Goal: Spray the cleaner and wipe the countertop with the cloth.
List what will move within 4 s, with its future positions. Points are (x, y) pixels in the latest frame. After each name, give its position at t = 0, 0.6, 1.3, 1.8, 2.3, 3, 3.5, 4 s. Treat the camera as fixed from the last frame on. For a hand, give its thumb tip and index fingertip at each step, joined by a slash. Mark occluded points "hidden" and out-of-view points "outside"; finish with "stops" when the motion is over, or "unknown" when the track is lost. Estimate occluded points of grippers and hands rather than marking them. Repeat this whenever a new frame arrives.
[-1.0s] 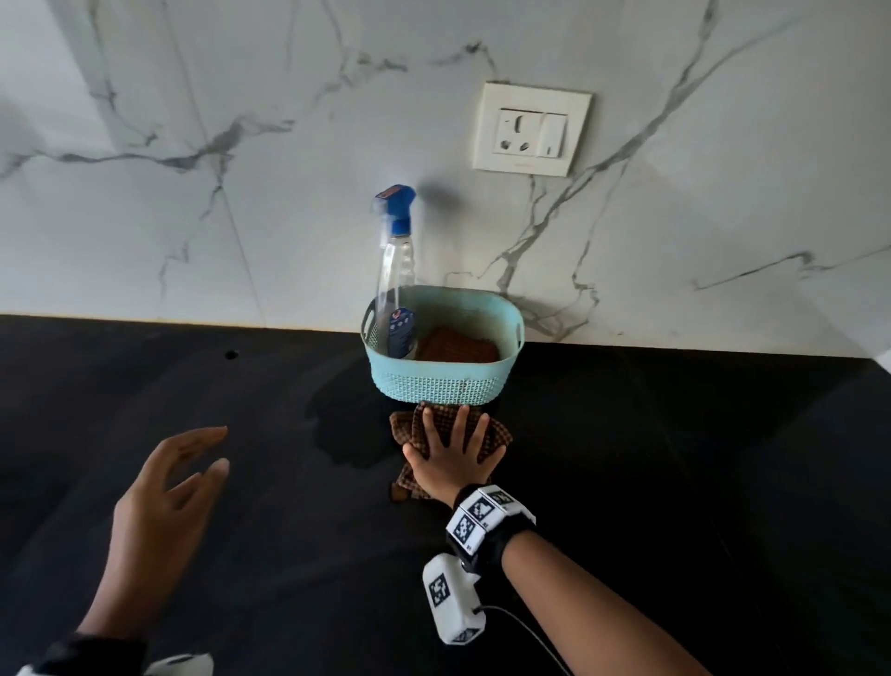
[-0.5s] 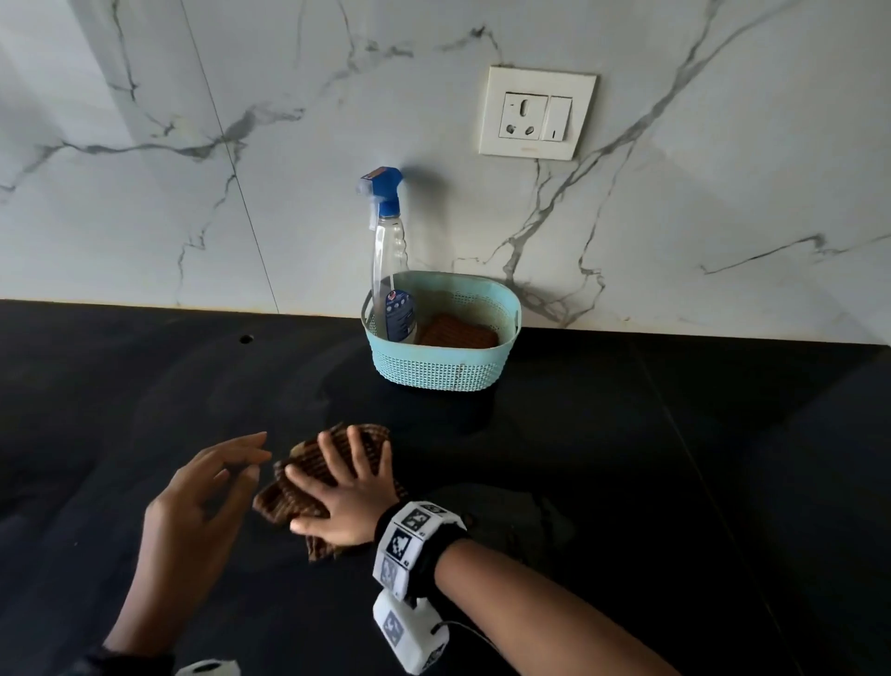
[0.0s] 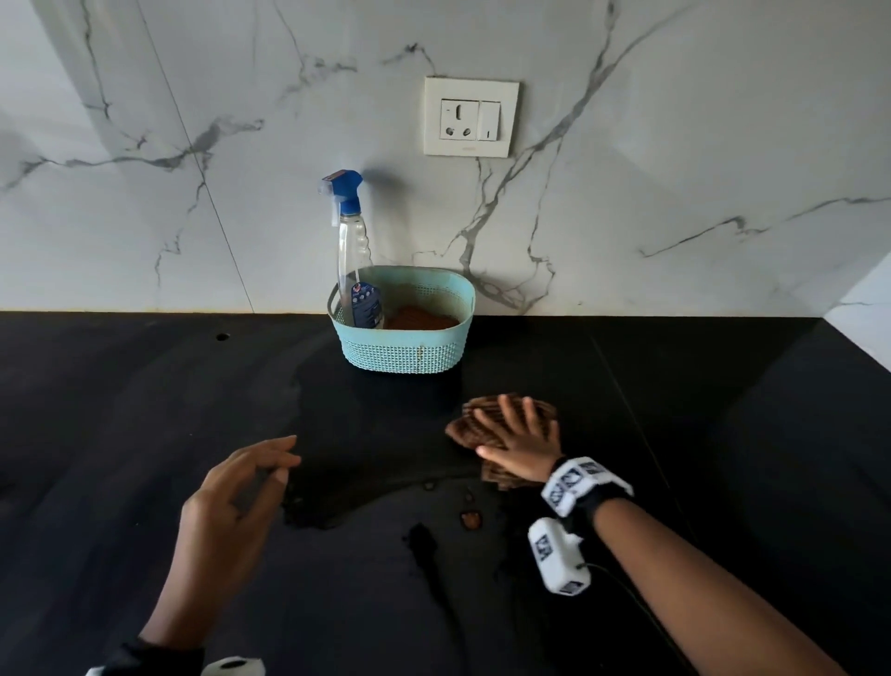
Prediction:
brown checkered cloth: (504, 435) (510, 483) (389, 563) (622, 583) (376, 657) outside outside (482, 601)
left hand: (284, 478)/(297, 469) (265, 582)/(277, 564) (249, 658)/(265, 625) outside/(339, 674) (208, 630)/(213, 633) (149, 620)/(148, 633) (249, 593)/(264, 589) (206, 613)/(205, 626)
right hand: (476, 449)/(476, 412) (468, 483)/(490, 447) (374, 608)/(354, 547) (585, 596)/(590, 535) outside/(342, 628) outside outside (488, 613)/(481, 574)

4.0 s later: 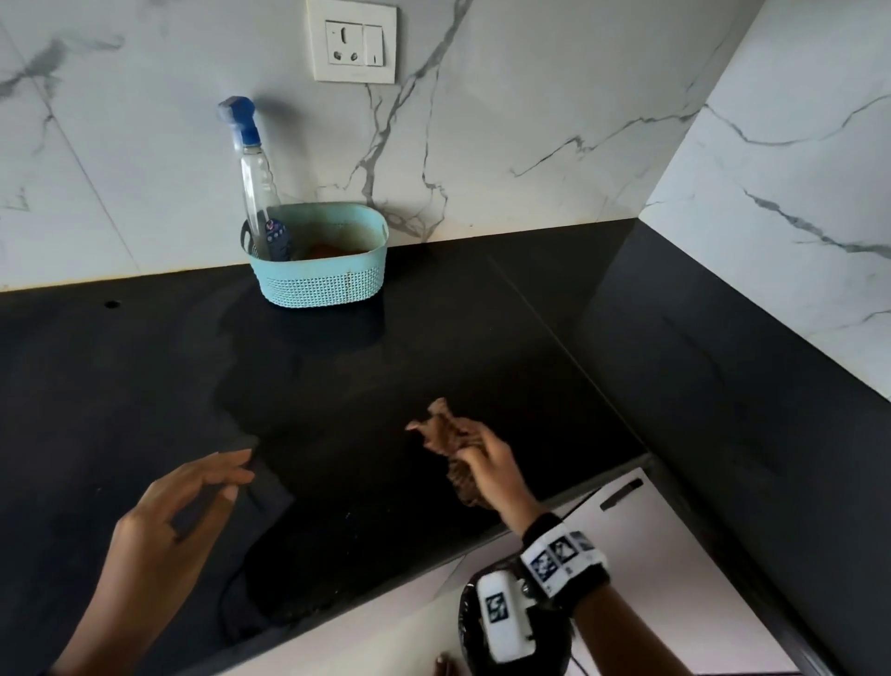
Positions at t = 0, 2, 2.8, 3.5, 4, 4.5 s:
brown checkered cloth: (454, 446) (293, 392) (547, 480) (361, 573) (422, 305) (344, 209)
left hand: (244, 491)/(254, 490) (83, 537)/(108, 490) (144, 553)/(157, 533) (242, 514)/(260, 500) (270, 366)/(289, 344) (289, 289)/(277, 242)
right hand: (460, 453)/(449, 428) (297, 388)/(290, 378) (574, 480)/(519, 451) (371, 558)/(358, 524) (446, 285)/(415, 276) (329, 190)/(336, 178)

